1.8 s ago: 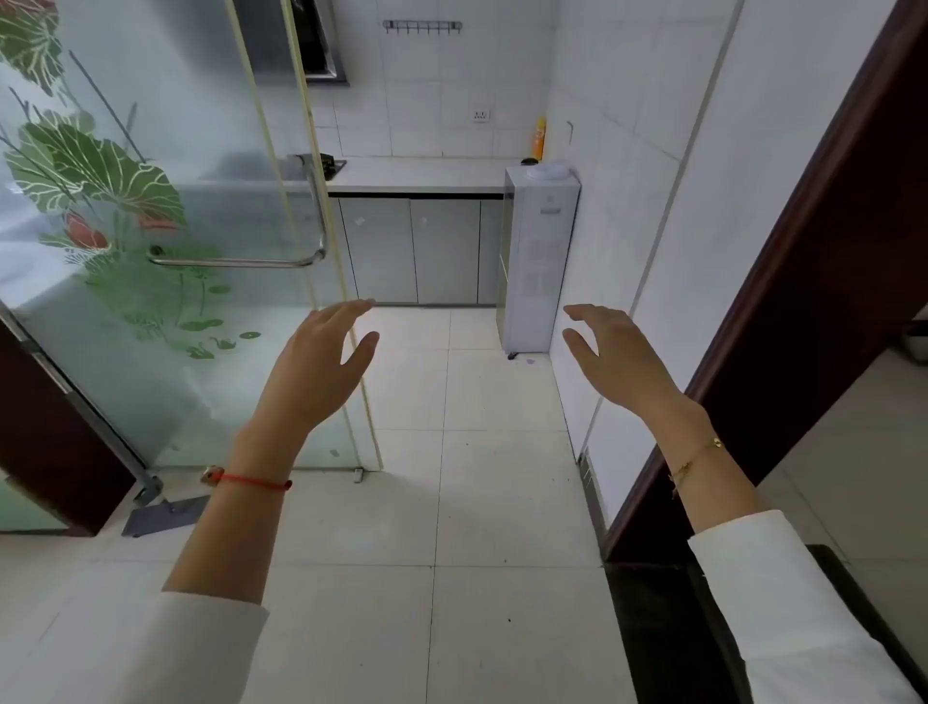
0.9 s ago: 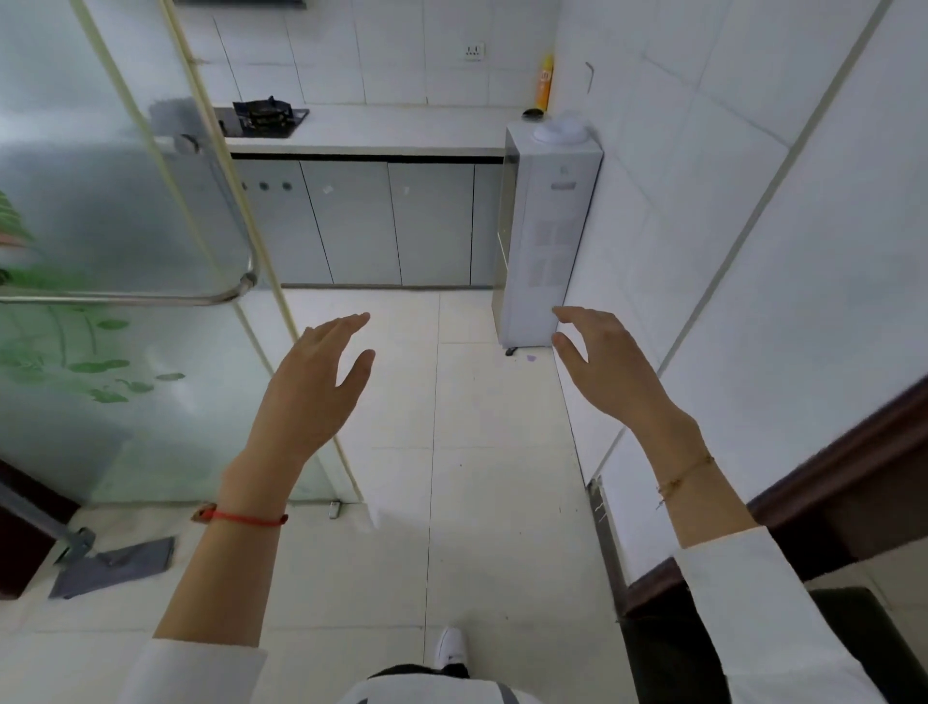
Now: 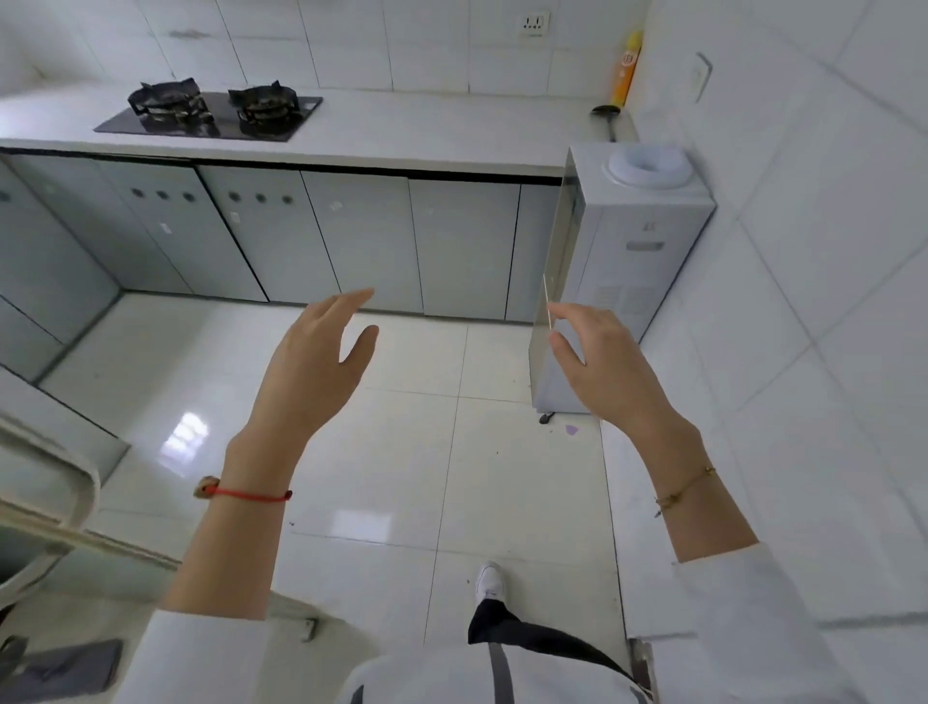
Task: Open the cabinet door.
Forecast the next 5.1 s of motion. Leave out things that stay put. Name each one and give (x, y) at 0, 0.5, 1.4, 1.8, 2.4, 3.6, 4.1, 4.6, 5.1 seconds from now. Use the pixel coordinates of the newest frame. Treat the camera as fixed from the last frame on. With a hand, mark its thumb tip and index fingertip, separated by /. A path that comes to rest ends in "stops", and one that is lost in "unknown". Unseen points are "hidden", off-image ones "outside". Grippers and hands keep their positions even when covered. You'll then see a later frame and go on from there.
left hand: (369, 329)/(369, 293) (371, 211)/(366, 190) (336, 104)/(333, 94) (342, 97)/(340, 90) (361, 140)/(359, 136) (393, 175)/(394, 172) (392, 172)/(394, 172) (384, 190)/(384, 185) (378, 224)/(360, 208)
right hand: (555, 333)/(552, 308) (497, 201)/(494, 191) (409, 104)/(409, 103) (407, 98)/(406, 97) (412, 136)/(412, 134) (409, 185)/(409, 175) (408, 186)/(409, 174) (400, 191)/(396, 179) (379, 209)/(372, 195)

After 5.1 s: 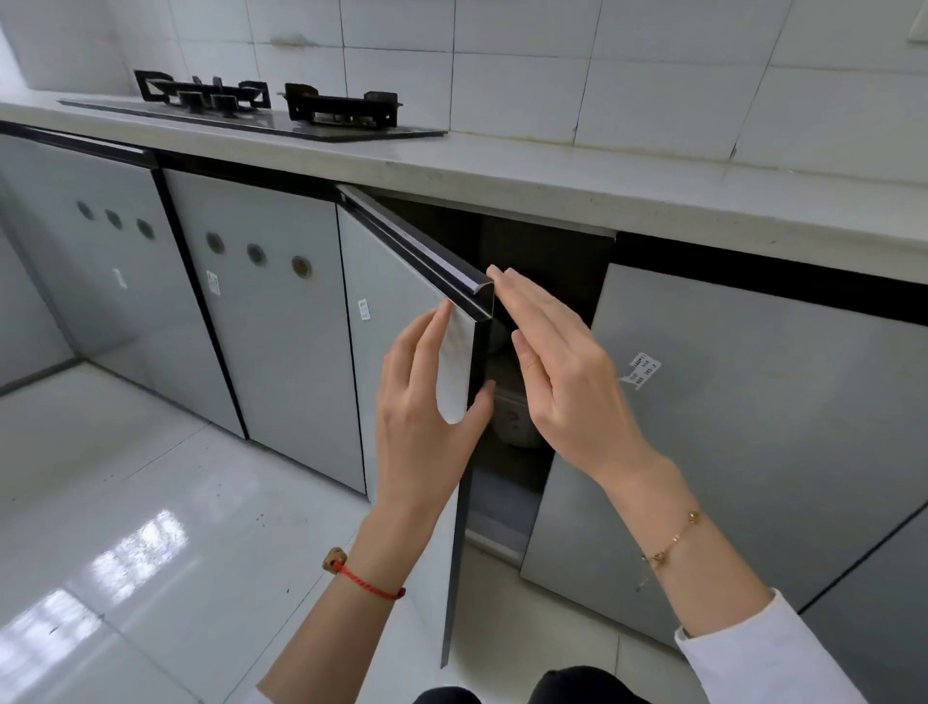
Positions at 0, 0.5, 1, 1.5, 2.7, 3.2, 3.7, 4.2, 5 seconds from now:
grey cabinet door with black trim: (406, 421) (344, 437) (281, 428) (260, 408) (253, 395) stops
grey cabinet door with black trim: (718, 457) (718, 457) (718, 457) (718, 457) (718, 457) (718, 457) (732, 428) (732, 519) outside
left hand: (489, 380)/(443, 309) (323, 397)/(289, 331) (114, 387)/(78, 320) (18, 359)/(7, 298) (379, 352)/(365, 304) (554, 323)/(546, 282) (610, 311)/(609, 297) (613, 382)/(622, 354) outside
right hand: (515, 331)/(502, 271) (362, 334)/(318, 271) (123, 309)/(66, 250) (32, 293)/outside (423, 315)/(422, 258) (595, 284)/(609, 236) (619, 289)/(633, 244) (656, 351)/(669, 289) outside

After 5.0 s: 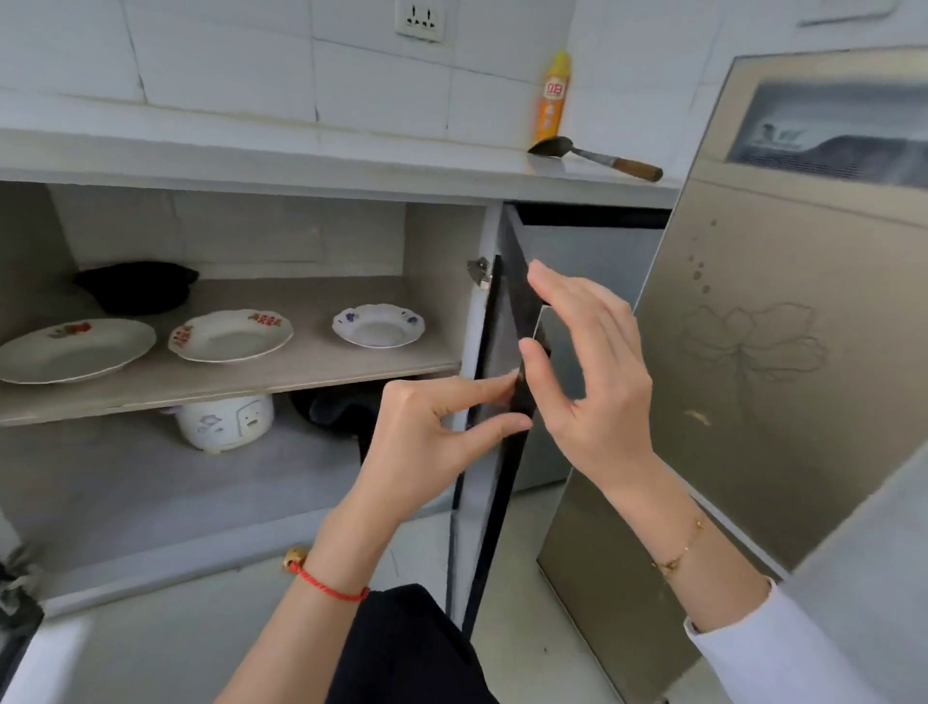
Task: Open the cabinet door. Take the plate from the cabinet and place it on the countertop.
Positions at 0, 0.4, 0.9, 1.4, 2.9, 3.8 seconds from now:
grey cabinet door with black trim: (505, 428) (560, 430) (570, 423) (568, 429) hidden hidden
left hand: (525, 420)/(513, 373) (676, 435)/(672, 367) (710, 410)/(707, 350) (655, 387)/(649, 325) (15, 338)/outside outside/(1, 366)
right hand: (532, 329)/(541, 277) (714, 342)/(729, 290) (757, 333)/(770, 283) (736, 321)/(745, 261) (176, 297)/(173, 283) (149, 319)/(148, 329)

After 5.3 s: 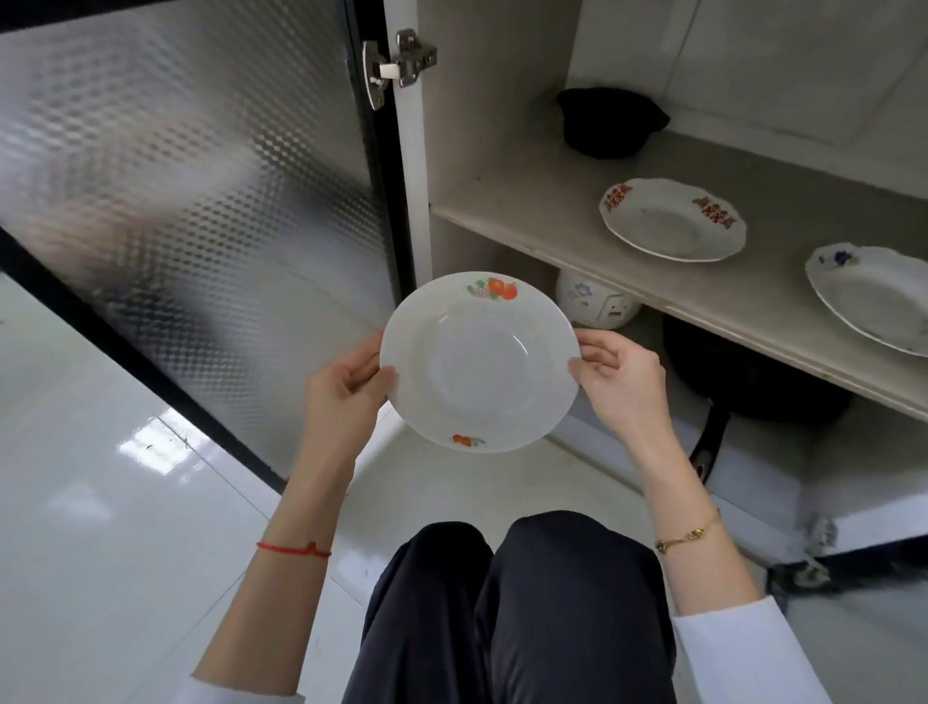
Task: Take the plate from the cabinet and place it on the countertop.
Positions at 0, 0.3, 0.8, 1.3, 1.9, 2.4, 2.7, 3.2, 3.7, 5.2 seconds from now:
round white plate with orange fruit print: (480, 361) (472, 343) (450, 79) hidden hidden outside outside outside outside outside
left hand: (390, 378)/(398, 332) (381, 364)/(384, 319) (228, 91)/outside unknown
right hand: (577, 361)/(567, 337) (570, 344)/(558, 315) (647, 117)/(626, 64) unknown

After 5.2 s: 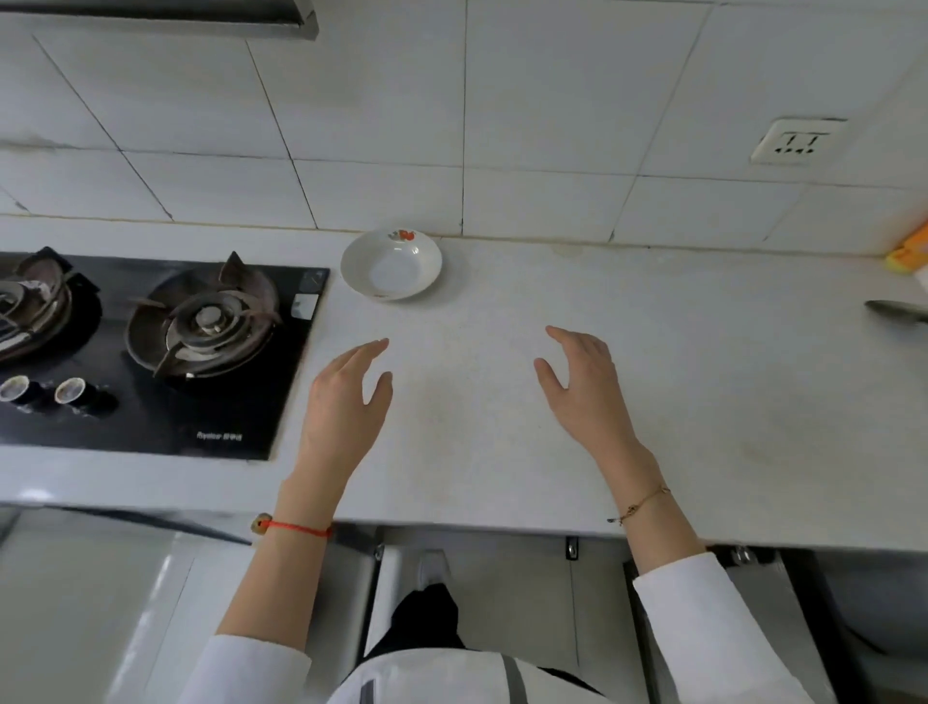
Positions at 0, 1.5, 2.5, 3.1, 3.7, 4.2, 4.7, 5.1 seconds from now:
scalloped white plate with red pattern: hidden (508, 496) (508, 496) (508, 496) (504, 477) (508, 529) (508, 608) (501, 608)
left hand: (386, 375)/(385, 341) (456, 663)/(460, 614) (476, 550)/(476, 529) (468, 486)/(464, 469) (472, 470)/(471, 462) (472, 523)/(472, 508) (466, 594)/(467, 577) (461, 598)/(459, 583)
right hand: (542, 358)/(552, 327) (651, 643)/(647, 592) (560, 547)/(562, 527) (543, 477)/(548, 462) (537, 463)/(530, 453) (541, 510)/(532, 502) (541, 568)/(535, 553) (534, 573)/(530, 555)

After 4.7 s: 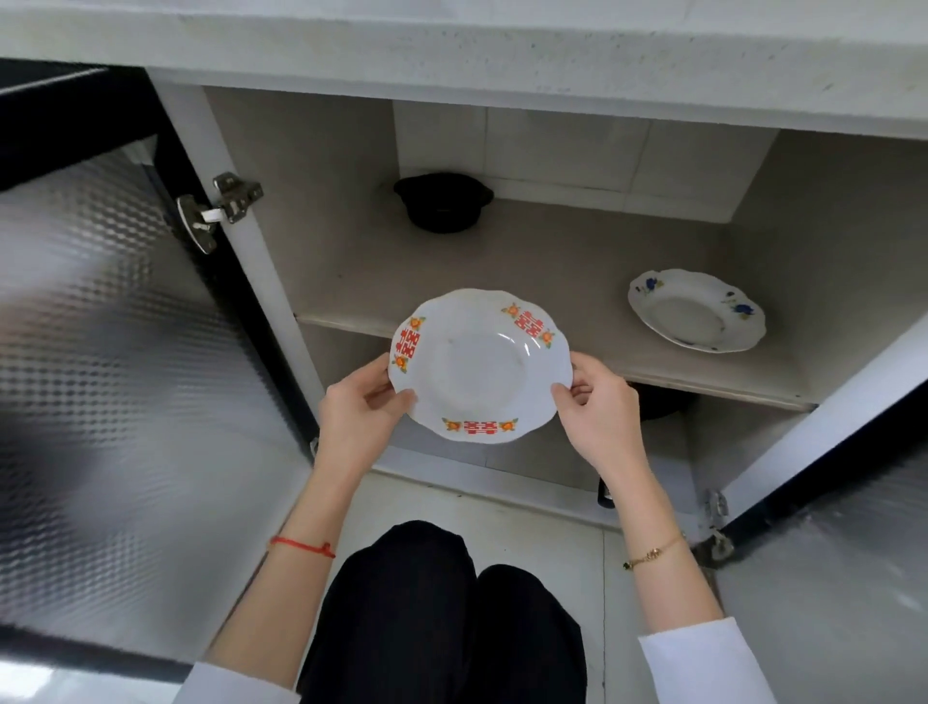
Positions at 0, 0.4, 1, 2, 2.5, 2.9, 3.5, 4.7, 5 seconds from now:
scalloped white plate with red pattern: (480, 366) (466, 371) (423, 273) hidden hidden hidden outside outside outside
left hand: (412, 396)/(415, 349) (403, 405)/(400, 359) (340, 369)/(335, 308) unknown
right hand: (559, 387)/(550, 356) (546, 397)/(542, 363) (529, 365)/(528, 322) unknown

